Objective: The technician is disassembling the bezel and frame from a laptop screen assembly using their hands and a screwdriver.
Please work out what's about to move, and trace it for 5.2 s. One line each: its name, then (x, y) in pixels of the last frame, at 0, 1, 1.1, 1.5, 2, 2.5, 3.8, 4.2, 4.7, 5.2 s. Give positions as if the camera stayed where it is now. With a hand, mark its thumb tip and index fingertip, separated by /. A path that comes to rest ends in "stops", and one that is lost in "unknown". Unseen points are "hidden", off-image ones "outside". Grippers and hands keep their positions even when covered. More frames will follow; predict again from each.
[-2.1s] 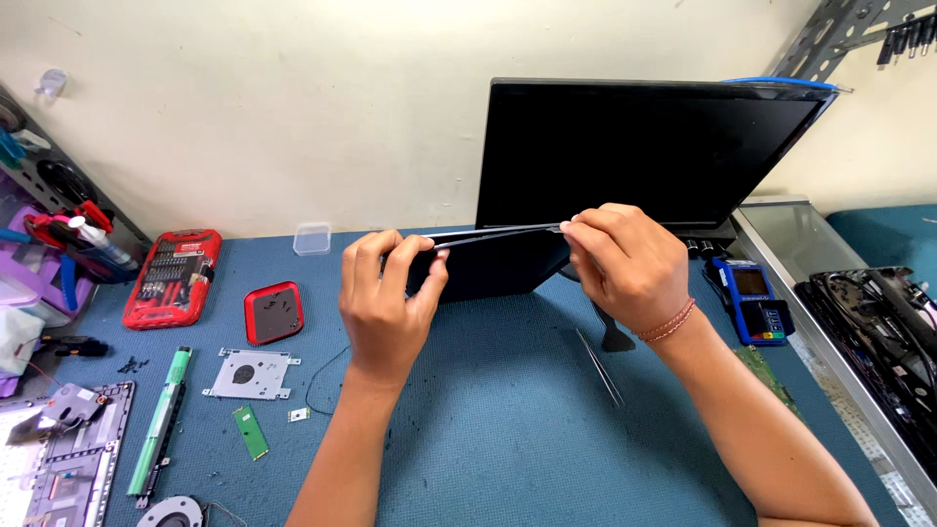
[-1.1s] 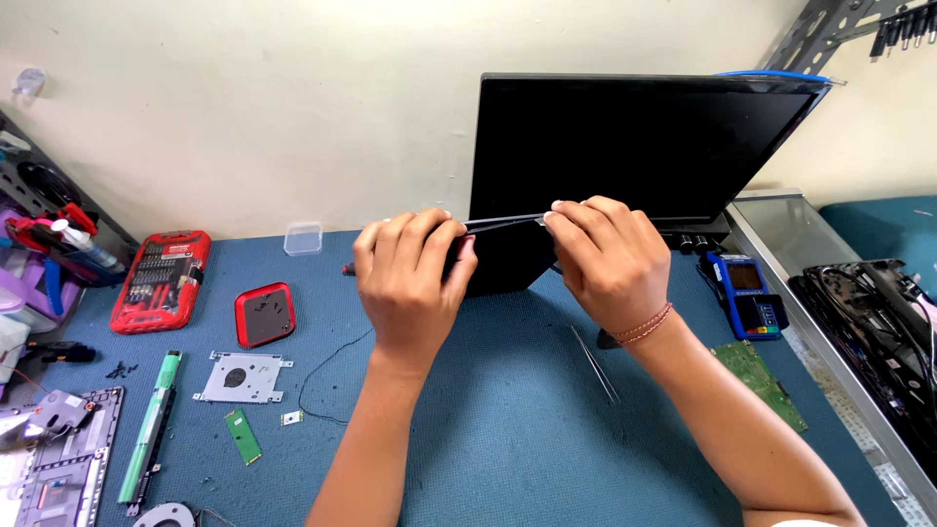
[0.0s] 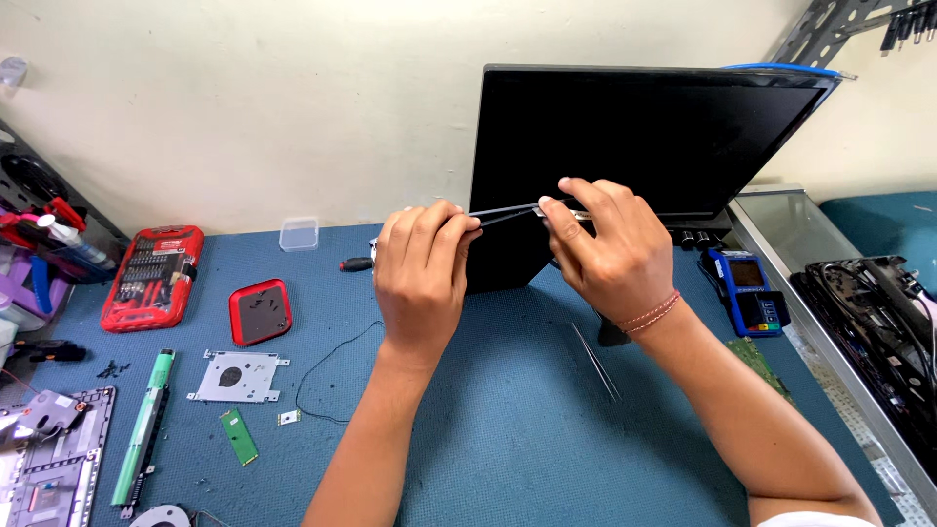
black ASUS laptop screen assembly with bezel: (483, 252) (484, 252) (488, 252) (500, 264) (504, 257) (516, 252) (504, 248) stops
thin metal pry tool: (545, 212) hidden hidden hidden (595, 211) (608, 200) (596, 194) (601, 190) hidden hidden
left hand: (475, 223)/(472, 219) (475, 226)/(473, 222) (478, 224)/(476, 219) (533, 231)/(534, 229) (542, 209)/(543, 206) (564, 206)/(553, 208) (546, 205)/(534, 201) (547, 203)/(538, 199) (567, 197)/(566, 183) (587, 195)/(585, 178)
right hand: (551, 217)/(545, 200) (576, 198)/(584, 207) (574, 203)/(581, 212) (584, 215)/(594, 224) (618, 216)/(606, 215) (620, 210)/(612, 193) (614, 196)/(598, 193) (622, 199)/(605, 185) (620, 194)/(602, 181) (615, 196)/(601, 181)

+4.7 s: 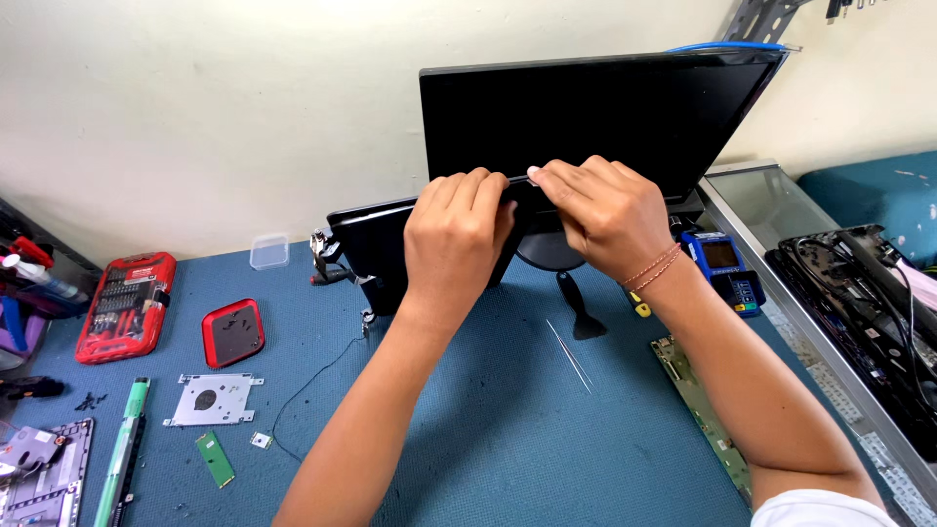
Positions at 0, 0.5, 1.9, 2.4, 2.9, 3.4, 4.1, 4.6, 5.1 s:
black ASUS laptop screen assembly with bezel: (436, 246) (439, 251) (441, 247) (442, 249) (450, 230) (444, 314) (405, 327) (398, 330) (393, 331)
thin metal pry tool: hidden hidden hidden (557, 192) (480, 142) (366, 248) (341, 264) (334, 266) (286, 277)
left hand: (506, 196)/(499, 183) (523, 192)/(518, 176) (513, 186)/(518, 190) (523, 184)/(519, 190) (406, 161)/(398, 158) (338, 269)/(322, 273) (297, 292)/(268, 272) (283, 296)/(264, 281) (284, 302)/(269, 280)
right hand: (554, 189)/(535, 178) (549, 192)/(534, 177) (558, 173)/(549, 172) (559, 195)/(553, 192) (471, 141)/(473, 140) (358, 248)/(356, 247) (349, 269)/(329, 263) (343, 270)/(320, 265) (318, 277)/(297, 281)

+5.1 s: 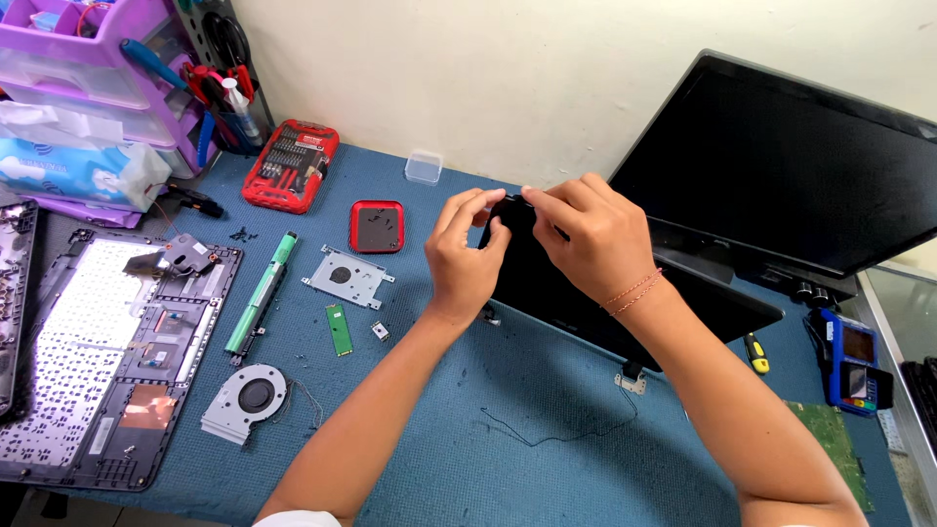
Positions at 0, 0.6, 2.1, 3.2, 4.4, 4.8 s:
black ASUS laptop screen assembly with bezel: (597, 285) (595, 289) (592, 288) (569, 281) (591, 287) (592, 291)
left hand: (494, 218)/(502, 192) (502, 215)/(500, 204) (513, 221)/(511, 208) (505, 216)/(500, 204) (530, 225)/(533, 212) (539, 231)/(542, 223)
right hand: (548, 208)/(532, 204) (536, 207)/(547, 210) (567, 218)/(580, 215) (611, 216)/(616, 213) (612, 235)/(606, 232) (609, 246)/(598, 224)

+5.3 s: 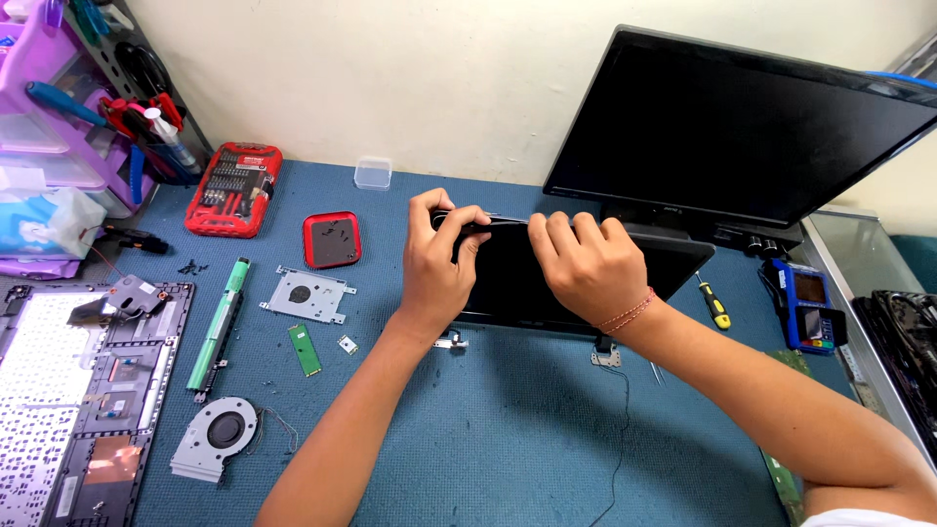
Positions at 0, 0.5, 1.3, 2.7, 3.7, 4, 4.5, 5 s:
left hand: (486, 226)/(484, 221) (484, 229)/(481, 224) (483, 228)/(509, 220) (512, 227)/(521, 221) (532, 226)/(539, 215) (535, 228)/(540, 215) (539, 234)/(542, 214) (542, 235)/(546, 224)
right hand: (546, 235)/(546, 222) (543, 227)/(549, 231) (572, 242)/(563, 225) (565, 219)/(571, 225) (605, 228)/(613, 230) (605, 230)/(612, 231) (597, 234)/(598, 223) (608, 228)/(609, 227)

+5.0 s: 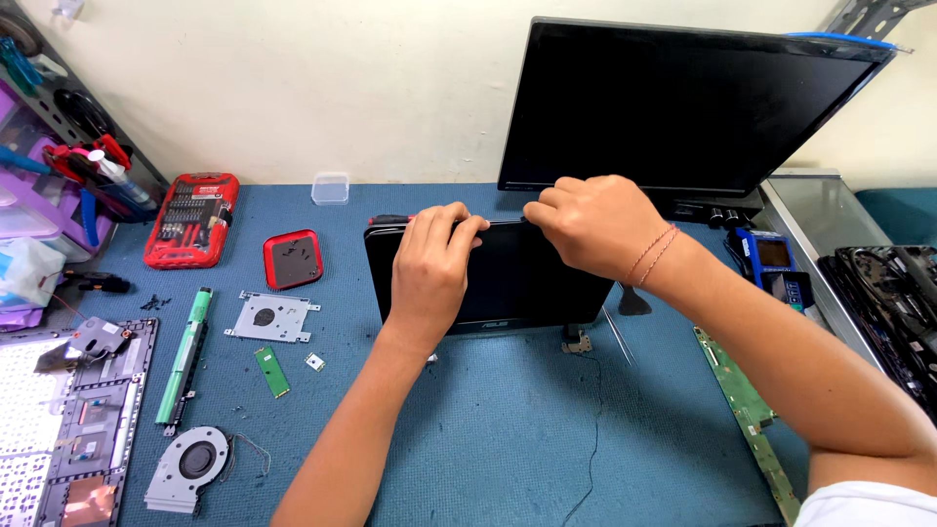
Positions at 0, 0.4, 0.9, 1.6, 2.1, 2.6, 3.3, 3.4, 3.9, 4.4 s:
thin metal pry tool: hidden (528, 219) hidden hidden hidden (540, 214) (550, 214) (549, 215) hidden hidden
left hand: (479, 233)/(481, 221) (482, 239)/(481, 228) (481, 237)/(486, 231) (489, 233)/(503, 220) (533, 224)/(527, 215) (534, 227)/(528, 218) (533, 228)/(527, 219) (532, 229)/(527, 220) (533, 222)/(534, 216) (556, 226)/(551, 214)
right hand: (543, 218)/(546, 217) (537, 219)/(547, 223) (532, 238)/(525, 221) (553, 228)/(550, 220) (552, 216)/(554, 216) (547, 212)/(556, 212) (555, 209)/(571, 216) (552, 208)/(560, 214) (582, 210)/(589, 215) (589, 213)/(600, 217)

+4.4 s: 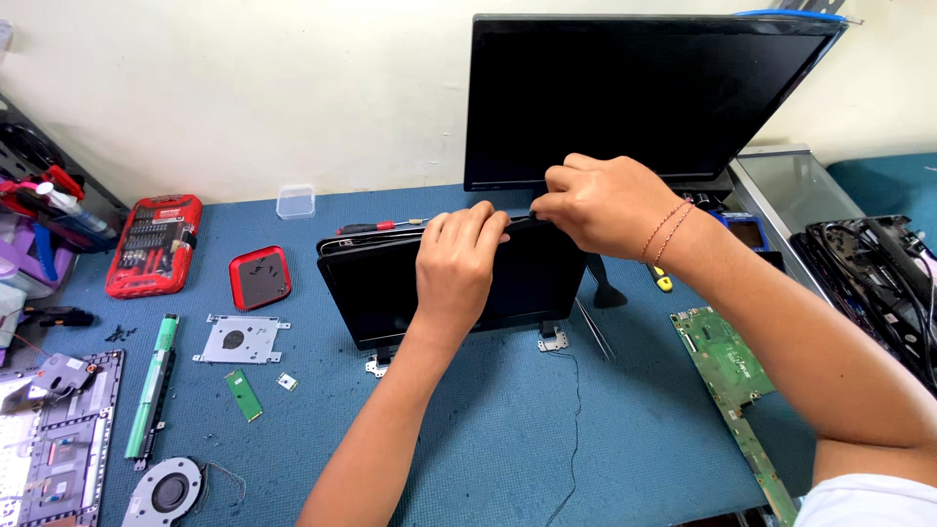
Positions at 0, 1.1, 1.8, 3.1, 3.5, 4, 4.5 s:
thin metal pry tool: hidden hidden hidden (597, 203) (603, 204) (611, 206) (619, 217)
left hand: (510, 227)/(503, 215) (528, 227)/(528, 211) (524, 222)/(526, 208) (527, 228)/(530, 215) (582, 227)/(585, 207) stops
right hand: (544, 211)/(555, 214) (571, 200)/(572, 199) (574, 199)/(583, 204) (602, 197)/(605, 205) (608, 202)/(609, 203) (616, 206)/(608, 208) (614, 199)/(611, 209)

